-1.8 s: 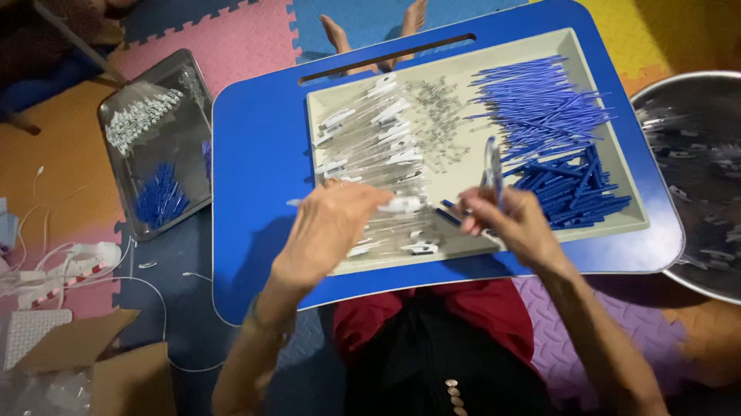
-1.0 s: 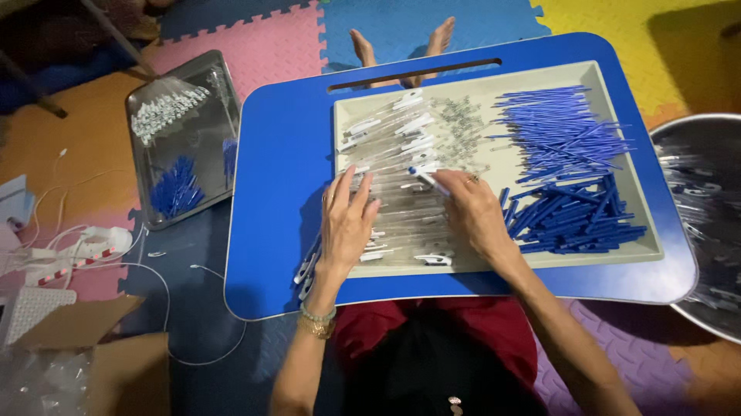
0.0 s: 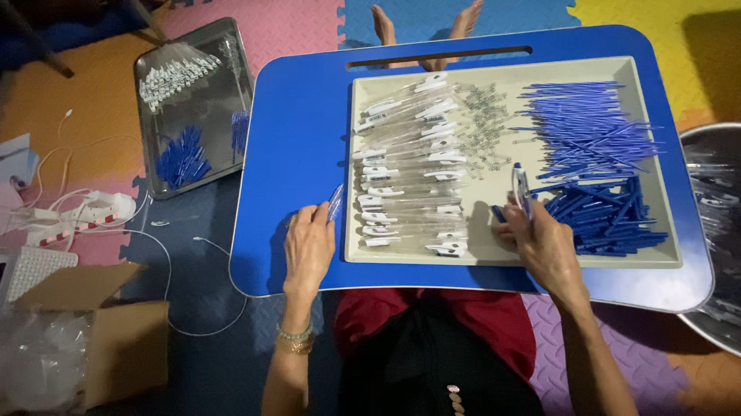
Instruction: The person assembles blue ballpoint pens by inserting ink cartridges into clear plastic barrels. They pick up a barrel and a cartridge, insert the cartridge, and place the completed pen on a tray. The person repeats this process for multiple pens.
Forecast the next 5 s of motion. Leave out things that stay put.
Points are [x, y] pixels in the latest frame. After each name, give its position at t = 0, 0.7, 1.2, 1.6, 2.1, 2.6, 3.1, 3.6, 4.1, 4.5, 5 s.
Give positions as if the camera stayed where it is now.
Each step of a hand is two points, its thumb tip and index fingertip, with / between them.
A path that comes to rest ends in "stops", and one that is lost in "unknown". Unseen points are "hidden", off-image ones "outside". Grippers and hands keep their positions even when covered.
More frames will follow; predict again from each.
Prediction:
assembled blue ballpoint pen: [524, 202] [505, 260] [522, 235] [526, 243] [540, 276] [535, 279] [537, 282] [558, 289] [501, 225] [535, 202] [562, 189]
clear pen with white clip: [328, 214] [314, 242] [444, 271] [434, 279] [434, 274] [438, 278] [438, 279] [439, 285] [447, 312] [450, 318] [453, 321]
dark blue plunger tube: hidden hidden hidden hidden hidden hidden hidden hidden hidden [490, 254] [518, 235]
left hand: [331, 223]/[329, 204] [314, 237]/[311, 228] [410, 338]/[425, 276] [446, 286]/[454, 258] [450, 277]/[450, 249] [453, 285]/[453, 254] [457, 285]/[450, 258] [454, 293]/[457, 263] [464, 321]/[472, 267] [466, 325]/[478, 264] [469, 326]/[484, 273]
right hand: [496, 215]/[498, 211] [476, 270]/[454, 269] [489, 250]/[473, 249] [500, 256]/[474, 250] [468, 272]/[483, 264] [459, 274]/[473, 265] [457, 269]/[469, 267] [538, 285]/[489, 273] [479, 242]/[466, 255] [522, 217]/[508, 222] [547, 204]/[533, 205]

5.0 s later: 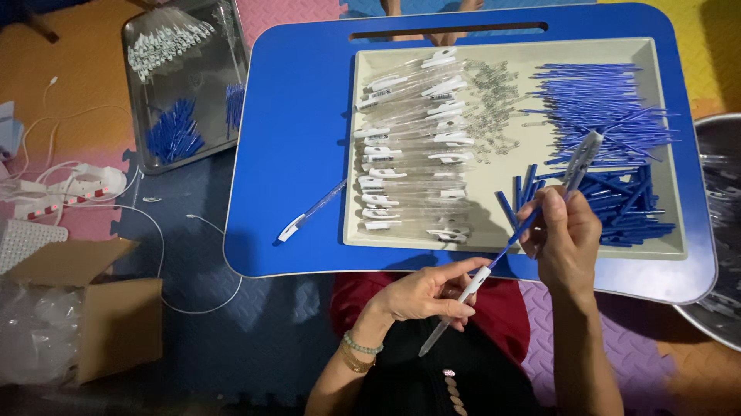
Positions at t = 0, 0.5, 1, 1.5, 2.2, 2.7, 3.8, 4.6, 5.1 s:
assembled blue ballpoint pen: [573, 179] [552, 182] [549, 187] [697, 119] [492, 202] [531, 234] [622, 141] [497, 164] [546, 187]
clear pen with white clip: [454, 311] [446, 309] [450, 308] [448, 311] [439, 306] [477, 248] [569, 156] [420, 188] hidden
dark blue plunger tube: [524, 225] [503, 205] [483, 185] [483, 185] hidden hidden hidden hidden hidden
thin blue ink cartridge: [499, 257] [493, 248] [499, 240] [619, 148] hidden hidden hidden hidden hidden
left hand: [469, 315]/[486, 262] [460, 310]/[478, 259] [461, 307]/[480, 257] [461, 308]/[481, 261] [454, 295]/[472, 248] [487, 222]/[491, 187] [422, 199]/[429, 168] [378, 199]/[377, 187] [338, 201]/[336, 184]
right hand: [557, 193]/[542, 194] [542, 200]/[540, 196] [527, 209]/[519, 216] [656, 128]/[645, 145] [499, 198]/[487, 192] [529, 232]/[507, 212] [571, 153]/[563, 149] [464, 193]/[467, 179] [523, 195]/[501, 212]

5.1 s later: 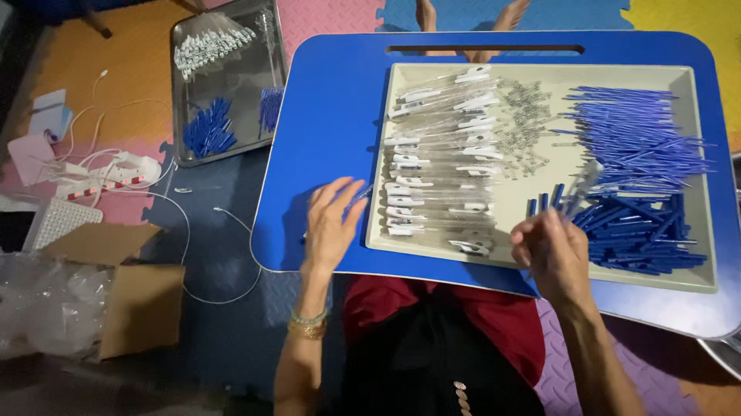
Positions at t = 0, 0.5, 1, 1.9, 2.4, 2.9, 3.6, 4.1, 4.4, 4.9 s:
assembled blue ballpoint pen: [573, 202] [568, 224] [534, 242] [590, 266] [558, 259] [557, 266] [534, 330] [535, 228] [566, 193] [575, 189]
clear pen with white clip: [338, 211] [327, 198] [435, 246] [437, 235] [452, 251] [455, 254] [456, 262] [462, 298] [465, 317] [461, 317]
dark blue plunger tube: hidden hidden hidden hidden hidden hidden hidden hidden [514, 252] [551, 219]
left hand: [364, 201]/[363, 185] [331, 210]/[331, 202] [428, 248]/[432, 243] [443, 238]/[443, 200] [466, 256]/[471, 227] [466, 263]/[470, 236] [469, 264]/[475, 240] [473, 304]/[491, 254] [477, 323]/[500, 260] [473, 319]/[500, 265]
right hand: [549, 209]/[525, 225] [543, 233]/[520, 246] [505, 254]/[484, 246] [558, 268]/[520, 274] [481, 253]/[496, 244] [474, 252]/[489, 247] [474, 282]/[474, 274] [494, 245]/[479, 248] [536, 216]/[519, 231] [559, 211]/[547, 216]

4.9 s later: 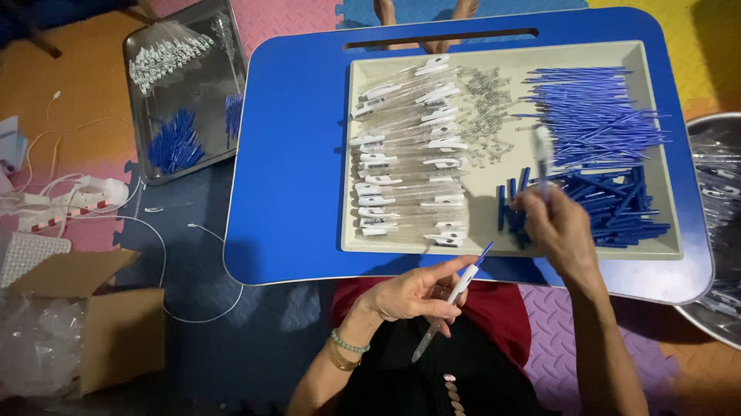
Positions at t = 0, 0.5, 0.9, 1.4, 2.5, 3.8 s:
assembled blue ballpoint pen: [543, 173] [506, 206] [620, 132] [686, 108] [713, 201] hidden
clear pen with white clip: [445, 312] [448, 304] [446, 307] [442, 306] [438, 95] hidden
thin blue ink cartridge: [483, 254] [483, 245] [536, 201] [612, 148] hidden hidden
left hand: [456, 314]/[478, 256] [461, 305]/[479, 247] [459, 307]/[482, 253] [454, 301]/[476, 247] [460, 129]/[458, 134] [294, 209]/[285, 197]
right hand: [530, 196]/[519, 202] [491, 232]/[482, 229] [580, 165]/[573, 180] [649, 127]/[641, 134] [687, 195]/[684, 187] [708, 267]/[691, 246]

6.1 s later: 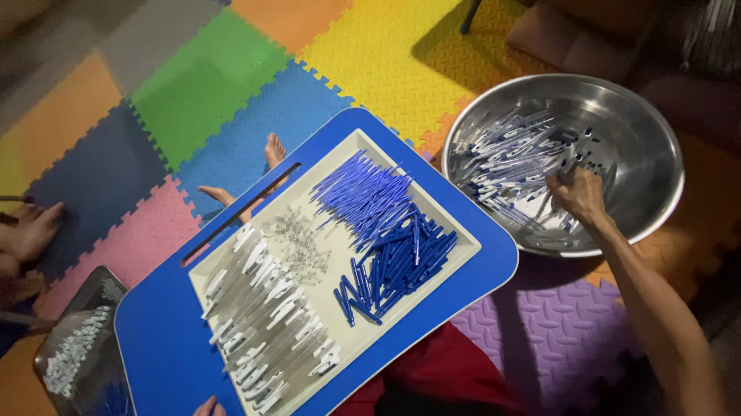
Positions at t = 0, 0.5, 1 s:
bunch of assembled pens: [564, 185] [565, 145] [430, 201]
right hand: [552, 173]/[556, 193] [547, 150]/[554, 149] [411, 234]/[402, 223]

